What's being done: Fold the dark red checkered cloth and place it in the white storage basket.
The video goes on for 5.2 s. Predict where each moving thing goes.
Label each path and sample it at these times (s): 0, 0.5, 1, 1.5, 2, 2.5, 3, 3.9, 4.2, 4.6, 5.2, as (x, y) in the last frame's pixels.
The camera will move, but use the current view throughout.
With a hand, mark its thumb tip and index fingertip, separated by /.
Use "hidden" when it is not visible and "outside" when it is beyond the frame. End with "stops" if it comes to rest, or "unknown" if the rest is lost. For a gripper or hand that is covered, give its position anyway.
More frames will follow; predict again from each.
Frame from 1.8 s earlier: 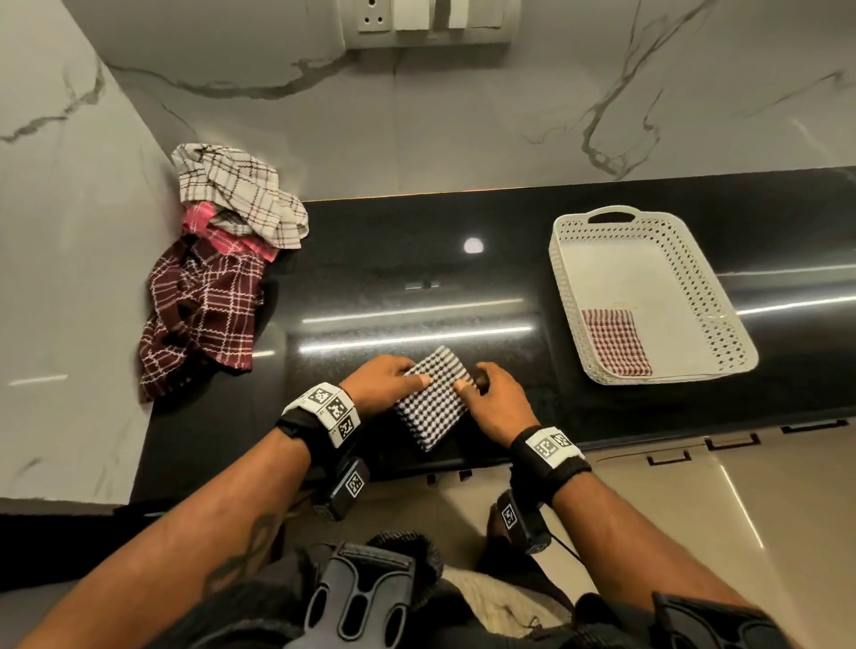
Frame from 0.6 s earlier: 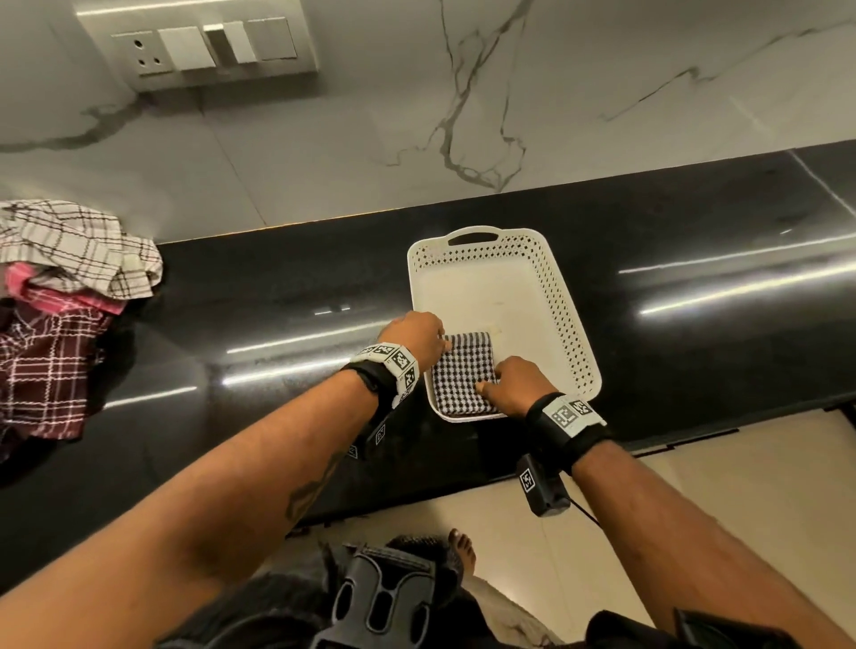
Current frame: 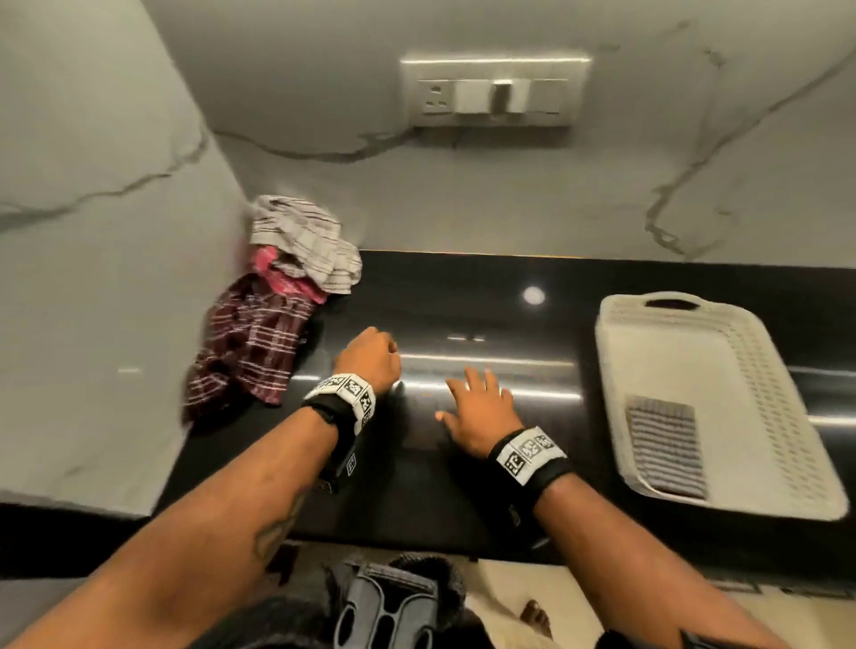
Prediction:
dark red checkered cloth: (261, 341) (278, 330) (342, 377) (359, 438) (348, 449) (347, 455) (403, 464) (411, 327) (380, 155) (404, 334) (404, 470)
left hand: (395, 353)/(397, 354) (252, 339)/(250, 325) (330, 363)/(332, 361) (431, 474)/(430, 447) (456, 536)/(455, 473) (444, 466)/(444, 454) (349, 385)/(361, 381) (239, 205)/(255, 201) (106, 31)/(114, 13) (209, 368)/(212, 367) (253, 532)/(254, 530)
right hand: (439, 413)/(451, 383) (363, 437)/(375, 386) (374, 426)/(385, 412) (530, 448)/(497, 461) (488, 468)/(480, 455) (458, 463)/(468, 465) (518, 442)/(517, 441) (576, 225)/(562, 226) (662, 49)/(646, 36) (593, 384)/(572, 378) (584, 569)/(570, 576)

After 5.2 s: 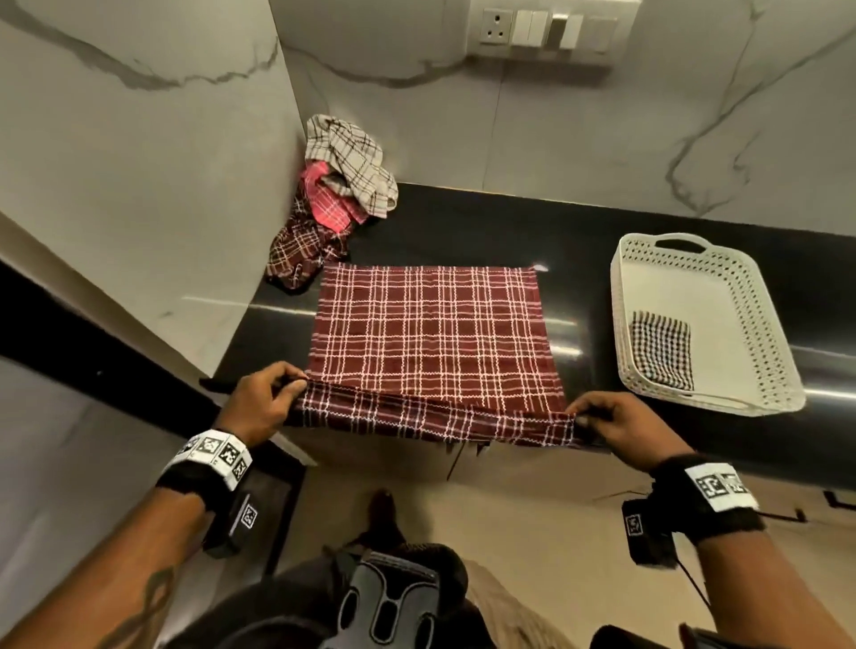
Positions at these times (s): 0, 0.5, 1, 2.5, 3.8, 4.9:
dark red checkered cloth: (431, 351) (430, 328) (429, 326) (430, 317) (435, 323) (450, 292)
left hand: (302, 385)/(304, 383) (318, 277)/(318, 278) (334, 268)/(334, 271) (395, 301)/(389, 271) (351, 364)/(337, 331) (389, 333)/(385, 336)
right hand: (579, 422)/(568, 424) (549, 287)/(545, 285) (542, 279)/(538, 279) (446, 304)/(468, 275) (523, 374)/(549, 347) (448, 255)/(469, 244)

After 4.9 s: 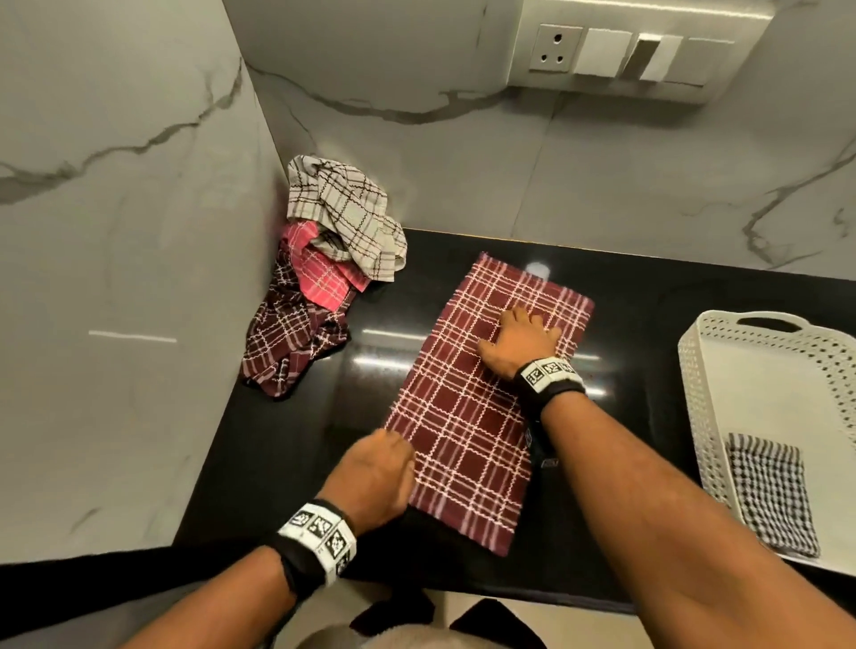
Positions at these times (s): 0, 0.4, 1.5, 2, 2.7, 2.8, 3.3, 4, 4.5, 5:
dark red checkered cloth: (484, 399) (494, 398) (502, 526) (506, 504) (488, 443) (487, 443) (485, 443) (493, 451) (494, 459) (497, 536)
left hand: (410, 468)/(404, 470) (439, 492)/(443, 484) outside/(408, 628) (413, 470)/(430, 453) (433, 364)/(438, 365) (433, 364)/(438, 364) (470, 431)/(464, 379) (437, 485)/(428, 426) (453, 520)/(440, 457) (404, 611)/(427, 556)
right hand: (478, 342)/(501, 320) (510, 389)/(511, 360) outside (604, 496)/(594, 480) (558, 382)/(552, 381) (561, 382)/(552, 382) (485, 441)/(513, 387) (542, 498)/(572, 446) (531, 526)/(540, 468) (574, 628)/(555, 563)

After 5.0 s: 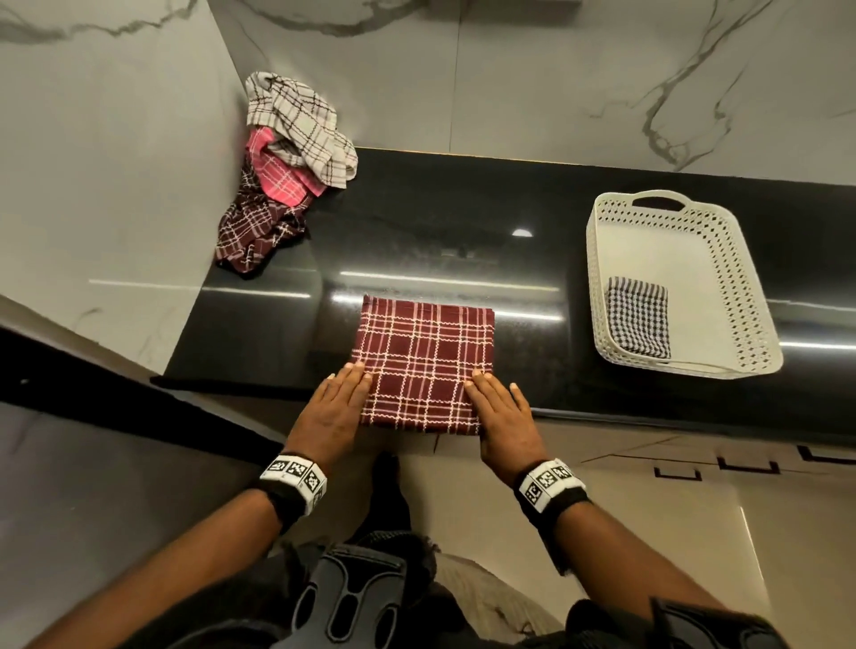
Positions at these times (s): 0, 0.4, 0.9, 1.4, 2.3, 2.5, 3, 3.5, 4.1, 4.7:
dark red checkered cloth: (423, 364) (425, 352) (426, 345) (422, 343) (408, 341) (410, 347) (402, 363) (397, 331) (399, 323) (401, 319)
left hand: (349, 418)/(367, 381) (360, 351)/(357, 353) (367, 326)/(357, 332) (386, 337)/(386, 310) (412, 399)/(422, 370) (373, 395)/(393, 362) (365, 426)/(395, 375) (380, 340)/(379, 338) (379, 322)/(366, 300) (395, 336)/(398, 300)
right hand: (484, 431)/(468, 381) (488, 362)/(485, 373) (491, 347)/(490, 358) (443, 352)/(469, 320) (443, 356)/(450, 323) (455, 371)/(454, 362) (442, 429)/(416, 365) (422, 344)/(418, 341) (433, 317)/(444, 325) (402, 342)/(419, 304)

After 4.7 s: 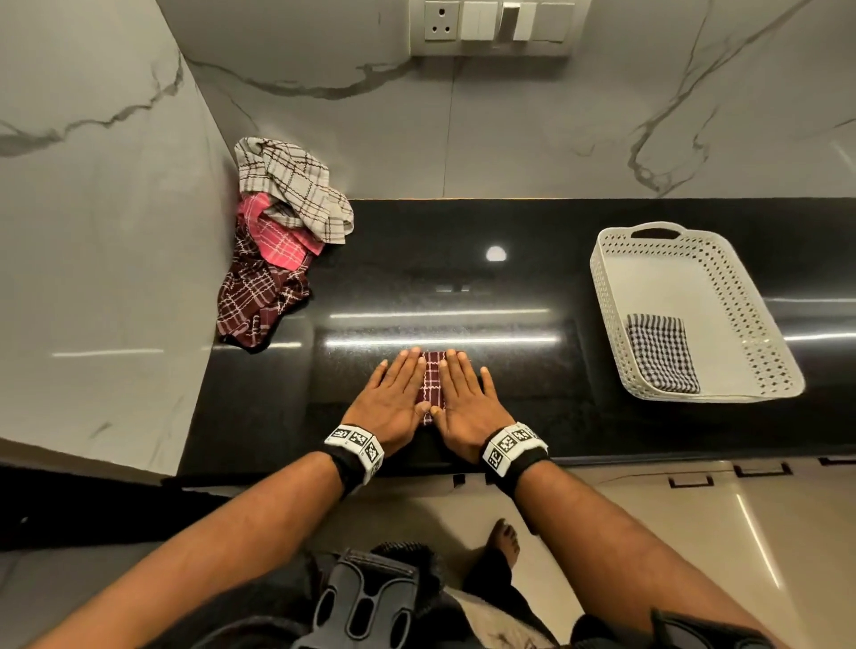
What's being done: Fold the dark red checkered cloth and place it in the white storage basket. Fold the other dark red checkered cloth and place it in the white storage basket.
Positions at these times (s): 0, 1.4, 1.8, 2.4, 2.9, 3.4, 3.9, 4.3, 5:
dark red checkered cloth: (432, 384) (726, 334) (729, 355) (719, 360) stops
dark red checkered cloth: (259, 297) (259, 297) (259, 297) (259, 297) (259, 297) (263, 283) (234, 158) (293, 308) (365, 352)
left hand: (426, 402)/(421, 360) (719, 312)/(717, 304) (723, 332)/(711, 323) (713, 311)/(695, 299) (389, 302)/(393, 301) (275, 321)/(273, 303) (177, 172)/(179, 151) (286, 302)/(294, 307) (319, 272)/(322, 250)
right hand: (432, 406)/(443, 361) (760, 351)/(764, 345) (779, 361)/(783, 352) (747, 350)/(747, 346) (466, 355)/(470, 342) (383, 383)/(383, 340) (383, 382)/(382, 338) (375, 384)/(383, 336) (410, 372)/(402, 358)

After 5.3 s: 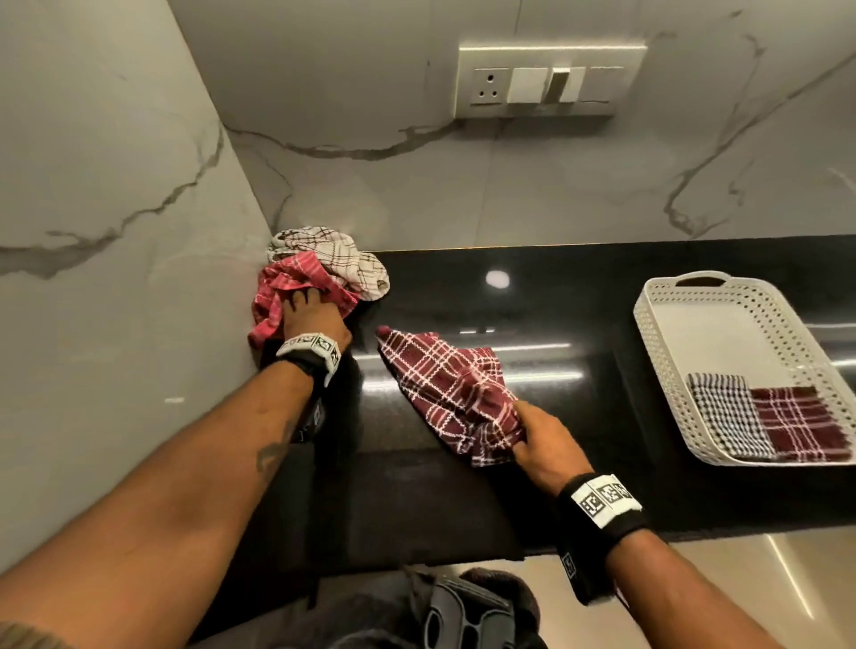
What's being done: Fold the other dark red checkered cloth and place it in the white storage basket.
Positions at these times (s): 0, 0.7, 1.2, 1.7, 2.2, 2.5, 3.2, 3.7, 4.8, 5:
dark red checkered cloth: (455, 395) (469, 388) (506, 412) (515, 411) (511, 412) (489, 371) (494, 236) (478, 425) (473, 450) (469, 459)
left hand: (342, 335)/(330, 306) (459, 398)/(453, 395) (525, 444)/(520, 448) (553, 491)/(592, 453) (476, 398)/(463, 390) (386, 326)/(387, 318) (292, 274)/(310, 258) (380, 599)/(383, 588) (359, 404)/(362, 404) (362, 401)/(363, 401)
right hand: (517, 441)/(499, 412) (563, 421)/(560, 432) (630, 412)/(629, 397) (565, 525)/(552, 508) (665, 452)/(674, 475) (644, 343)/(639, 349) (802, 269)/(780, 249) (671, 531)/(662, 530) (612, 388)/(608, 385) (607, 390)/(602, 390)

